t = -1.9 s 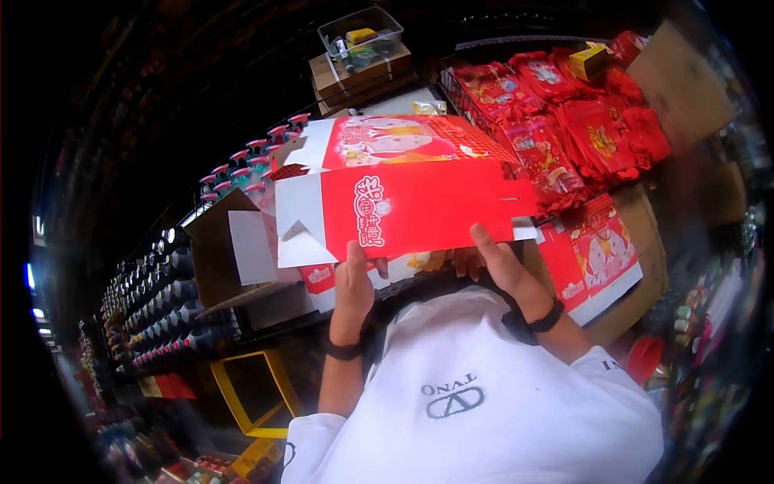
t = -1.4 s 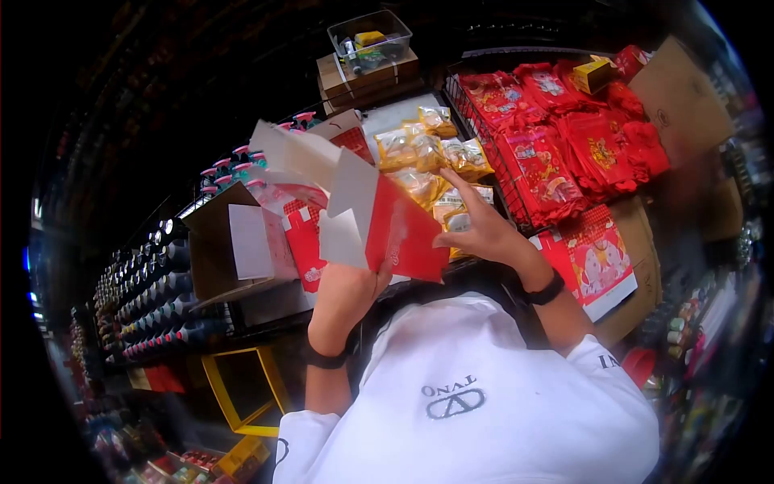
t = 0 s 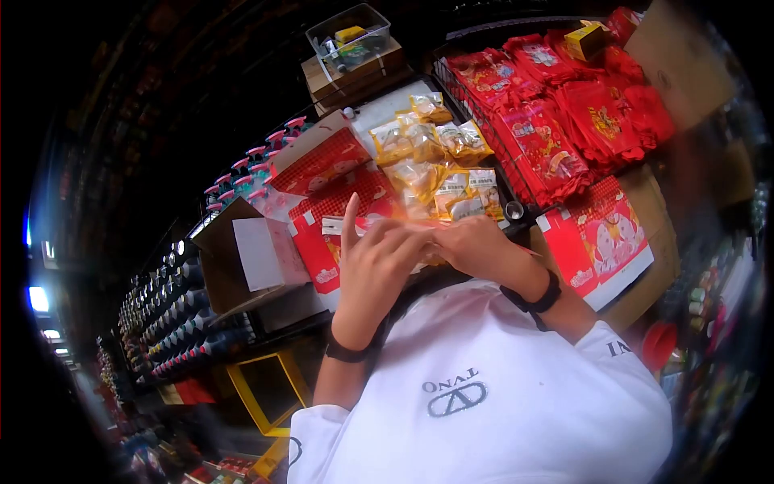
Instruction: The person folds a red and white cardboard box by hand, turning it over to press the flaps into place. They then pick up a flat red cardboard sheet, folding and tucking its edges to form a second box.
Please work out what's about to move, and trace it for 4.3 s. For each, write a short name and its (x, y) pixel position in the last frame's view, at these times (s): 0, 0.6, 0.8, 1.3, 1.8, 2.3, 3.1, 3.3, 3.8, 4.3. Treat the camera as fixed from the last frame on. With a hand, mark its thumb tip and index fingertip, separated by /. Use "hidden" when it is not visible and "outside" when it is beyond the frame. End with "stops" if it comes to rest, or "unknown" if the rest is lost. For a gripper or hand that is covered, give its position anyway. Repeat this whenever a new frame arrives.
red and white cardboard gift box: (405, 230) (436, 241) (442, 241) (395, 179) (428, 181) (437, 195) (414, 202) (409, 206) (417, 200) (425, 191)
left hand: (426, 251)/(426, 232) (382, 238)/(381, 235) (408, 245)/(407, 238) (275, 236)/(279, 228) (290, 225)/(304, 215) (335, 222)/(304, 207) (318, 252)/(332, 239) (310, 253)/(326, 240) (333, 254)/(334, 235) (308, 241)/(308, 223)
right hand: (434, 250)/(424, 236) (503, 227)/(493, 221) (495, 224)/(490, 221) (583, 164)/(585, 149) (537, 184)/(501, 180) (541, 187)/(504, 181) (530, 184)/(506, 167) (519, 189)/(515, 161) (497, 187)/(554, 161) (542, 190)/(534, 175)

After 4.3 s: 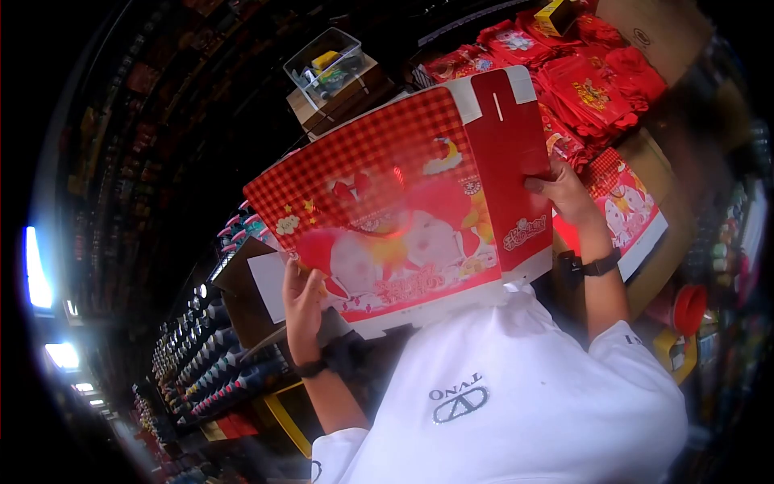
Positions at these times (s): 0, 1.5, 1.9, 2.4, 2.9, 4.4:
red and white cardboard gift box: (409, 206) (410, 210) (406, 211) (395, 211) (396, 215) (426, 236)
left hand: (311, 270)/(310, 254) (294, 260)/(300, 253) (318, 269)/(318, 258) (306, 287)/(327, 269) (288, 295)/(330, 261) (376, 282)/(367, 266)
right hand: (525, 181)/(516, 168) (518, 157)/(513, 147) (507, 196)/(496, 187) (519, 178)/(506, 162) (507, 178)/(495, 166) (491, 183)/(478, 196)

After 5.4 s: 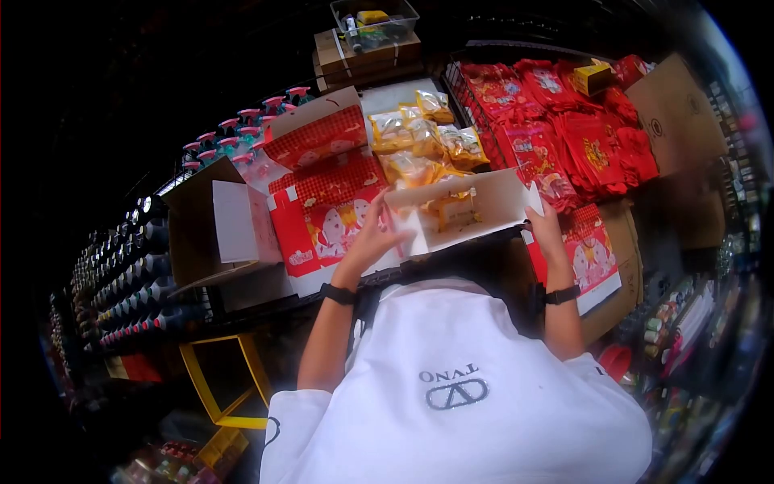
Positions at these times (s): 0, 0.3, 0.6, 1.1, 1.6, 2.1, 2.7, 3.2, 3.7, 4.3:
red and white cardboard gift box: (460, 212) (454, 211) (449, 212) (470, 219) (467, 224) (461, 224) (469, 222) (478, 229) (483, 229) (496, 225)
left hand: (414, 234)/(387, 191) (407, 226)/(382, 198) (405, 226)/(381, 200) (401, 226)/(403, 206) (410, 237)/(412, 223) (407, 232)/(398, 205) (415, 243)/(408, 207) (421, 231)/(426, 216) (415, 263)/(431, 234) (429, 244)/(449, 218)
right hand: (526, 206)/(524, 196) (528, 200)/(534, 188) (464, 241)/(467, 222) (452, 242)/(454, 239) (448, 240)/(453, 236) (448, 245)/(451, 242) (458, 242)/(457, 232) (437, 256)/(441, 240) (445, 243)/(441, 241) (449, 234)/(444, 229)

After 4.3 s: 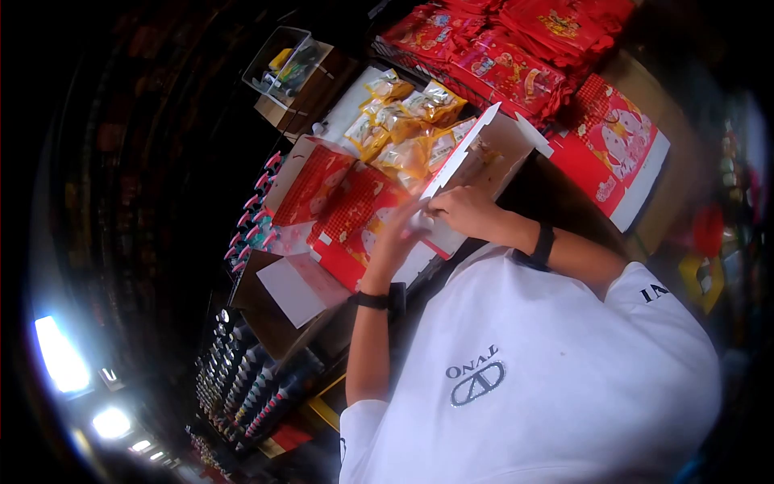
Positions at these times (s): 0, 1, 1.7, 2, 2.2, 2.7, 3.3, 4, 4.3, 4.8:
red and white cardboard gift box: (478, 175) (465, 177) (463, 188) (458, 193) (463, 197) (463, 186) (465, 187) (468, 191) (465, 189) (451, 178)
left hand: (425, 232)/(426, 200) (432, 213)/(432, 190) (430, 211)/(433, 195) (427, 203)/(416, 190) (432, 208)/(418, 191) (427, 215)/(406, 196) (431, 200)/(408, 190) (421, 196)/(409, 193) (424, 197)/(408, 190) (432, 211)/(386, 182)
right hand: (436, 214)/(431, 211) (442, 220)/(445, 211) (441, 224)/(443, 216) (438, 229)/(441, 221) (437, 221)/(440, 212) (442, 213)/(438, 197) (447, 229)/(444, 212) (446, 237)/(459, 223) (442, 232)/(450, 218) (464, 215)/(458, 195)

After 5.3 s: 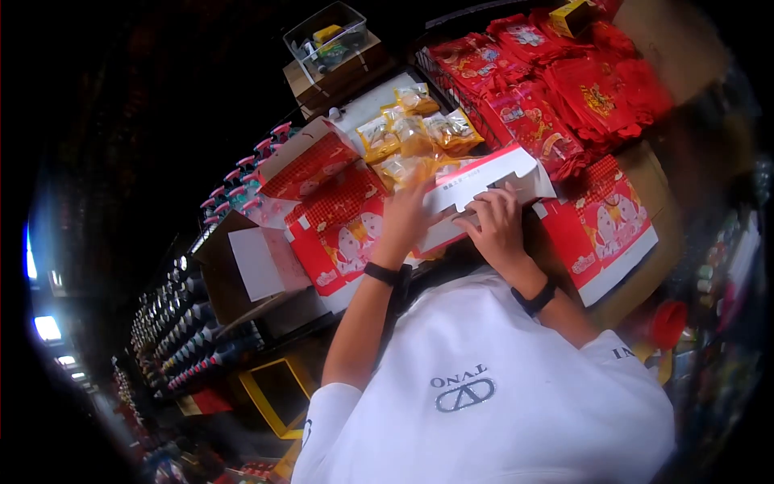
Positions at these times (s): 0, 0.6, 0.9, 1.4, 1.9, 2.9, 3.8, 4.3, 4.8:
red and white cardboard gift box: (478, 200) (445, 163) (436, 161) (406, 198) (413, 200) (413, 198) (418, 200) (414, 201) (412, 206)
left hand: (445, 213)/(431, 177) (425, 211)/(402, 185) (434, 216)/(407, 196) (411, 215)/(387, 210) (420, 219)/(396, 205) (410, 215)/(397, 206) (418, 215)/(380, 188) (421, 206)/(384, 171) (415, 212)/(387, 179)
right hand: (461, 218)/(474, 206) (430, 222)/(461, 178) (445, 215)/(469, 163) (426, 241)/(434, 187) (431, 235)/(443, 186) (438, 224)/(445, 183) (440, 221)/(454, 189) (436, 219)/(446, 192) (420, 215)/(428, 180)

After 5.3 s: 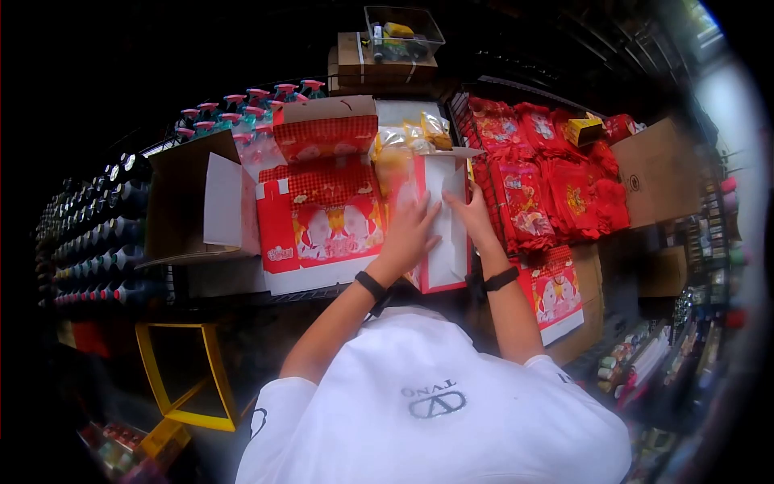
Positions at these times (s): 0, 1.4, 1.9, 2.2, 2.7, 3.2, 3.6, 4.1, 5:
left hand: (436, 238)/(438, 203) (432, 237)/(436, 206) (457, 168)/(464, 143) (452, 181)/(456, 172) (450, 192)/(457, 162) (461, 164)/(454, 157) (437, 185)/(414, 151) (435, 187)/(410, 162) (428, 186)/(406, 162)
right hand: (446, 193)/(464, 179) (439, 194)/(468, 180) (437, 199)/(468, 171) (444, 201)/(472, 177) (442, 203)/(471, 180) (442, 190)/(473, 173) (448, 189)/(477, 170) (447, 188)/(470, 168) (442, 209)/(469, 181)

